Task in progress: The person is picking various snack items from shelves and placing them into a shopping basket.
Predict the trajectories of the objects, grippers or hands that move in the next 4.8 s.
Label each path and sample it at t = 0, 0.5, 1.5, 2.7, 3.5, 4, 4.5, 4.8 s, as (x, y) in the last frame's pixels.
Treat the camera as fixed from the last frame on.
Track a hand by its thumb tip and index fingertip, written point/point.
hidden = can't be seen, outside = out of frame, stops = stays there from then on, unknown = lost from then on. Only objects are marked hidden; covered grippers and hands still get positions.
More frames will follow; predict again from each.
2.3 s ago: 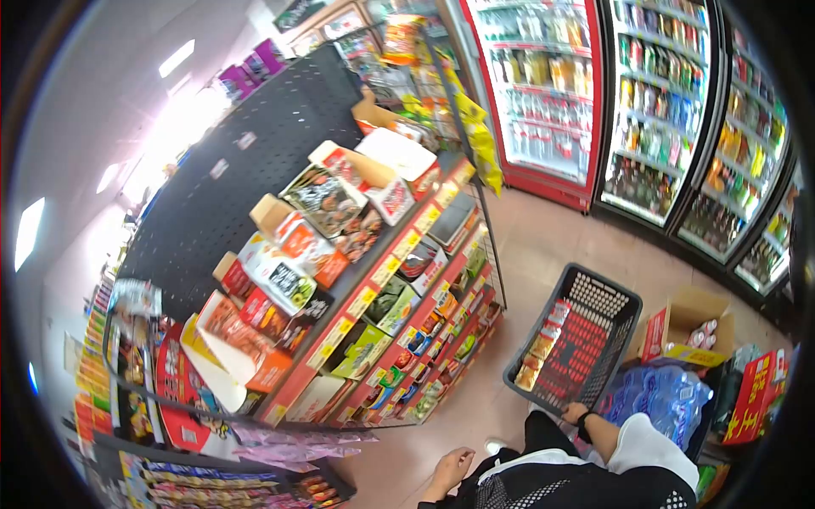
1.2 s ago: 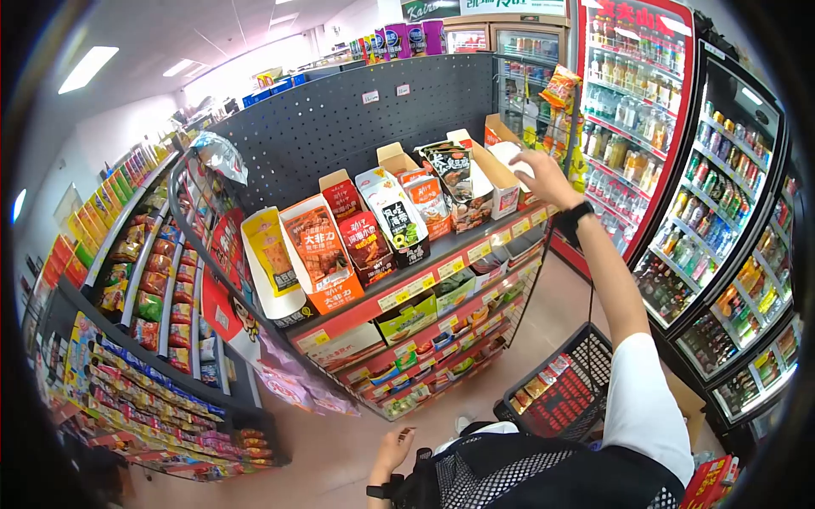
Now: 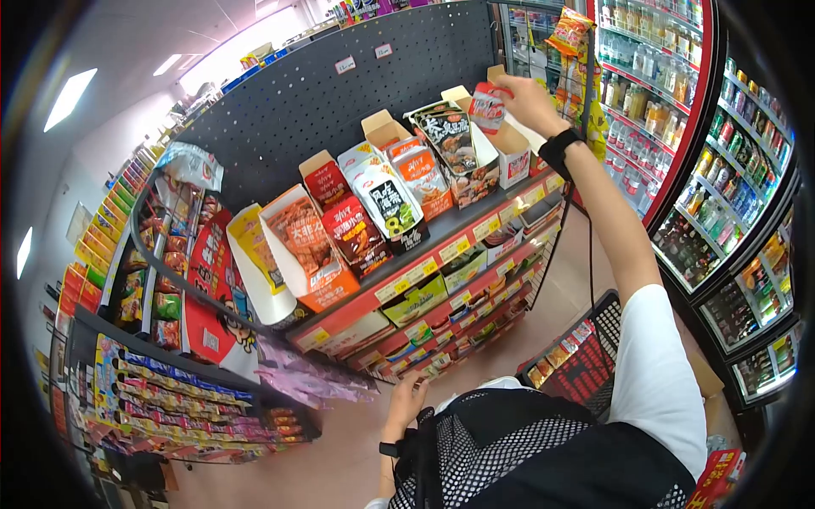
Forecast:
red and white snack packet: (488, 107) (474, 364) (537, 382) (555, 373) stops
left hand: (427, 382)/(426, 375) (445, 400)/(447, 383) (534, 386)/(535, 381) (531, 389)/(530, 387) (459, 415)/(459, 409) (439, 427)/(438, 423) (416, 420)/(415, 414) (419, 397)/(417, 393)
right hand: (502, 92)/(497, 86) (482, 351)/(478, 343) (550, 384)/(547, 380) (553, 380)/(555, 385) (569, 413)/(569, 415) (547, 313)/(549, 307) (466, 153)/(460, 138) (468, 143)/(458, 124)

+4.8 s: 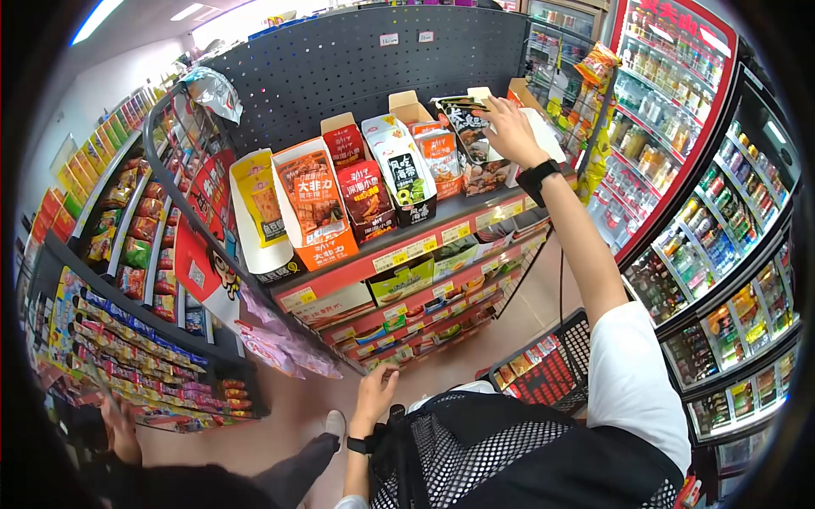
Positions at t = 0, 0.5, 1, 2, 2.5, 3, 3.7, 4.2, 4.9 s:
black snack packet with white lettering: (467, 125) (464, 128) (487, 129) (489, 369) (537, 381) (526, 372) (525, 379) stops
left hand: (397, 373)/(395, 369) (407, 374)/(405, 368) (387, 419)/(386, 414) (473, 383)/(471, 376) (482, 387)/(479, 388) (490, 403)/(487, 404) (466, 412)/(465, 406) (415, 435)/(414, 426) (397, 414)/(395, 405)
right hand: (489, 129)/(485, 110) (486, 139)/(487, 131) (512, 142)/(518, 127) (503, 377)/(507, 379) (544, 382)/(542, 385) (528, 375)/(529, 382) (521, 398)/(520, 403) (506, 420)/(520, 411) (535, 170)/(540, 153)

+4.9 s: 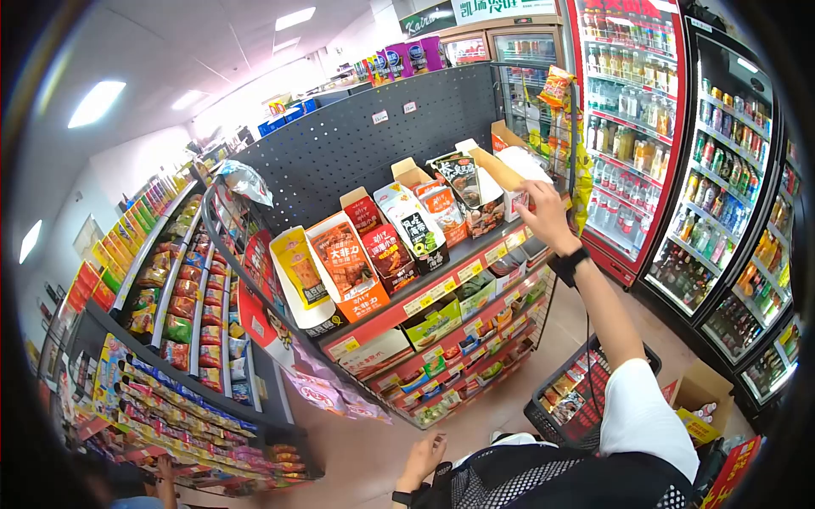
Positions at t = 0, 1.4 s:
black snack packet with white lettering: (458, 178) (460, 299)
left hand: (446, 441)/(443, 434) (431, 418)/(426, 409)
right hand: (520, 206)/(521, 191) (476, 285)/(475, 275)

